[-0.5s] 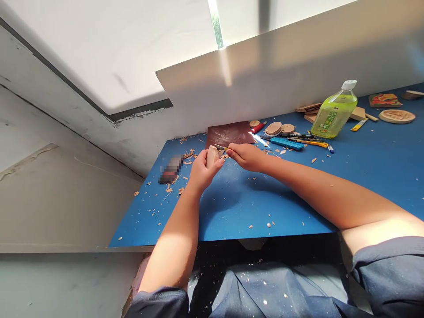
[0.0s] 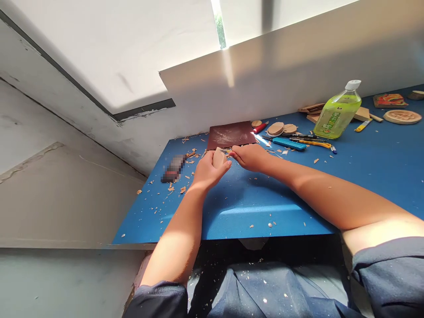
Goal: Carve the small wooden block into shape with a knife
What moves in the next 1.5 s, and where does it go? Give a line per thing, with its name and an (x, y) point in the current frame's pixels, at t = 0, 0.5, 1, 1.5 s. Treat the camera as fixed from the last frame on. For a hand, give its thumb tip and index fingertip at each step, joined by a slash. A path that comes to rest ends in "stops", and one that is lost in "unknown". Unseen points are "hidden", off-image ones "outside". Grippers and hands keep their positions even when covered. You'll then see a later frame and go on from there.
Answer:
small wooden block: (219, 158) (232, 167) (229, 176) (184, 152)
left hand: (230, 163)/(221, 160) (243, 178)/(235, 159) (223, 185)/(242, 181) (173, 150)/(192, 146)
right hand: (232, 150)/(238, 153) (234, 150)/(239, 154) (223, 150)/(229, 151) unknown

